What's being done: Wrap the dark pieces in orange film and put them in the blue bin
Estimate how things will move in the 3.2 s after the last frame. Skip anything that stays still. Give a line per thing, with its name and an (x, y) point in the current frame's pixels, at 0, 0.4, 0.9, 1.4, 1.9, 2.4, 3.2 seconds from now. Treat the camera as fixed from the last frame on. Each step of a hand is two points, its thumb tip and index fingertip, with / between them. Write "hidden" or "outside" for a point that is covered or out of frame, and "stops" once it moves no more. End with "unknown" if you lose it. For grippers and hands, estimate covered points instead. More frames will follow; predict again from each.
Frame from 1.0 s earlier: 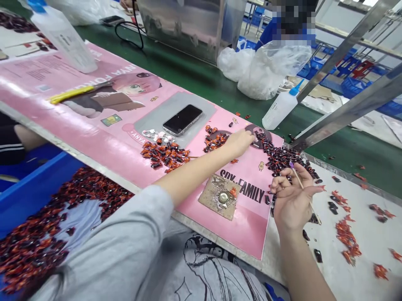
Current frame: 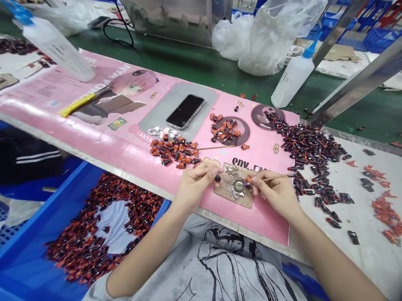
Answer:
wooden applicator stick with purple tip: (271, 179) (268, 184) (293, 181) (303, 201) (313, 212) (309, 187) (312, 188)
small dark plastic piece: (218, 178) (217, 174) (228, 178) (242, 185) (246, 185) (252, 190) (255, 191)
left hand: (224, 168)/(222, 173) (220, 172)/(218, 164) (232, 178)/(227, 169) (246, 185)/(241, 177) (249, 185)/(244, 178) (256, 189)/(253, 182) (256, 191)/(254, 182)
right hand: (248, 175)/(252, 189) (246, 181)/(246, 186) (265, 173)/(261, 180) (266, 191)/(259, 193) (275, 198)/(264, 199) (285, 182)/(276, 185) (283, 181)/(275, 185)

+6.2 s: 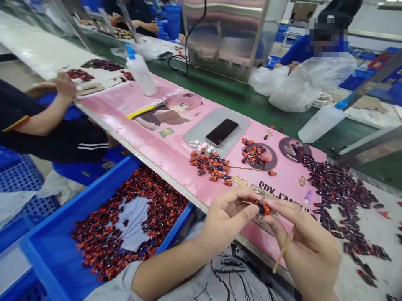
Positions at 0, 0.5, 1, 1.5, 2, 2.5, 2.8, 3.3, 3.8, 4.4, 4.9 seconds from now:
wooden applicator stick with purple tip: (292, 232) (286, 218) (278, 214) (284, 214) outside outside (394, 287) (296, 227) (307, 231) (324, 248) (332, 248)
small dark plastic piece: (260, 207) (262, 202) (257, 201) (259, 205) (259, 151) hidden hidden hidden hidden hidden hidden
small orange plastic piece: (266, 209) (266, 205) (265, 206) (264, 207) (261, 154) hidden hidden hidden hidden hidden hidden
small dark plastic piece: hidden hidden hidden hidden hidden hidden (296, 172) (252, 194) (258, 204) (269, 212) (272, 217)
left hand: (266, 204)/(263, 199) (266, 199)/(261, 193) (256, 194)/(257, 202) (265, 207)/(261, 208) (262, 152)/(267, 150) (321, 178)/(319, 170) (291, 175)/(301, 177) (260, 192)/(252, 191) (266, 205)/(260, 196) (275, 213)/(267, 204) (278, 217)/(271, 207)
right hand: (263, 216)/(265, 205) (260, 209)/(259, 199) (258, 205)/(255, 205) (259, 206)/(262, 212) (387, 252)/(380, 239) outside (364, 258)/(337, 246) (280, 215)/(272, 221) (285, 215)/(278, 215) (288, 224)/(283, 223) (298, 225)/(291, 224)

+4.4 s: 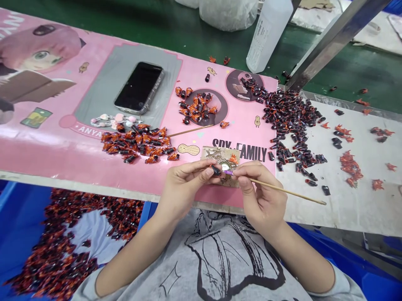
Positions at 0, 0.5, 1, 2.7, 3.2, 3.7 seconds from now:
wooden applicator stick with purple tip: (275, 187) (283, 185) (275, 183) hidden hidden (256, 212)
small dark plastic piece: (217, 171) (218, 177) (218, 183) hidden (307, 210) (156, 209)
left hand: (221, 170)/(215, 161) (223, 175)/(216, 164) (224, 181)/(219, 170) unknown
right hand: (238, 175)/(231, 178) (247, 173)/(238, 177) (245, 174)/(235, 179) unknown

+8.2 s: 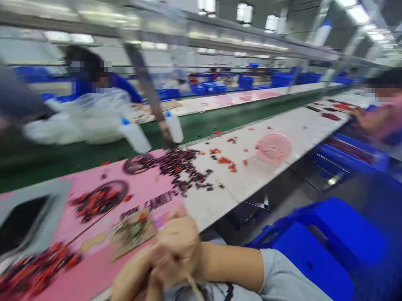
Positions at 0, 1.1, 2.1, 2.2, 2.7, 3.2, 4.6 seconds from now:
wooden applicator stick with purple tip: (192, 284) (172, 197) (178, 191) (180, 190) (170, 190) (151, 198) (134, 196)
small dark plastic piece: hidden hidden hidden hidden (132, 189) hidden (106, 225)
left hand: (171, 258)/(176, 252) (105, 196)/(89, 178) (166, 176)/(170, 172) (172, 175)/(177, 173) (136, 185)/(144, 184) (97, 225)/(93, 218) (109, 222)/(108, 217)
right hand: (142, 263)/(167, 264) (156, 191)/(165, 197) (173, 181)/(177, 177) (177, 179)/(182, 175) (150, 191)/(157, 194) (131, 208)/(139, 215) (119, 207)/(113, 213)

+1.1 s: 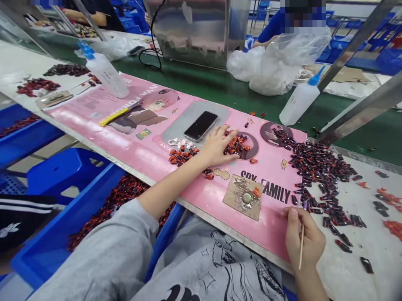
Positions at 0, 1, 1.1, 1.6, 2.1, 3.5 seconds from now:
wooden applicator stick with purple tip: (303, 234) (330, 249) (338, 257) (318, 235) (275, 203) (296, 218)
small dark plastic piece: hidden hidden hidden (265, 176) hidden (243, 203)
left hand: (238, 156)/(238, 132) (291, 182)/(295, 180) (297, 186)/(301, 187) (274, 178)/(277, 180) (233, 188)/(233, 178) (247, 204)/(245, 193)
right hand: (292, 208)/(284, 211) (338, 235)/(329, 218) (361, 251)/(343, 227) (292, 209)/(287, 209) (256, 195)/(252, 201) (267, 205)/(258, 205)

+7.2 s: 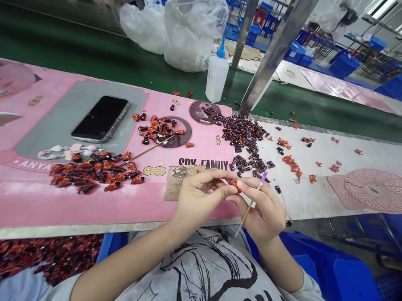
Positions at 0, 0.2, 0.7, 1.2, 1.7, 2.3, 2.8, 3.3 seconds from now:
wooden applicator stick with purple tip: (251, 203) (247, 212) (220, 204) (242, 178) (302, 186) (299, 193) (268, 204) (213, 167)
small dark plastic piece: (230, 184) (231, 196) (199, 188) (148, 126) hidden hidden hidden hidden
small orange plastic piece: (235, 185) (235, 195) (204, 187) (152, 123) hidden hidden hidden hidden
left hand: (241, 184)/(237, 180) (244, 201)/(235, 196) (203, 188)/(202, 183) (156, 127)/(156, 117) (226, 143)/(230, 141) (225, 138)/(226, 136) (201, 146)/(208, 147) (147, 182)/(151, 179)
right hand: (230, 192)/(233, 184) (231, 198)/(229, 191) (200, 193)/(199, 180) (229, 169)/(230, 151) (285, 174)/(303, 158) (280, 180)/(299, 164) (257, 182)/(258, 163) (201, 166)/(200, 174)

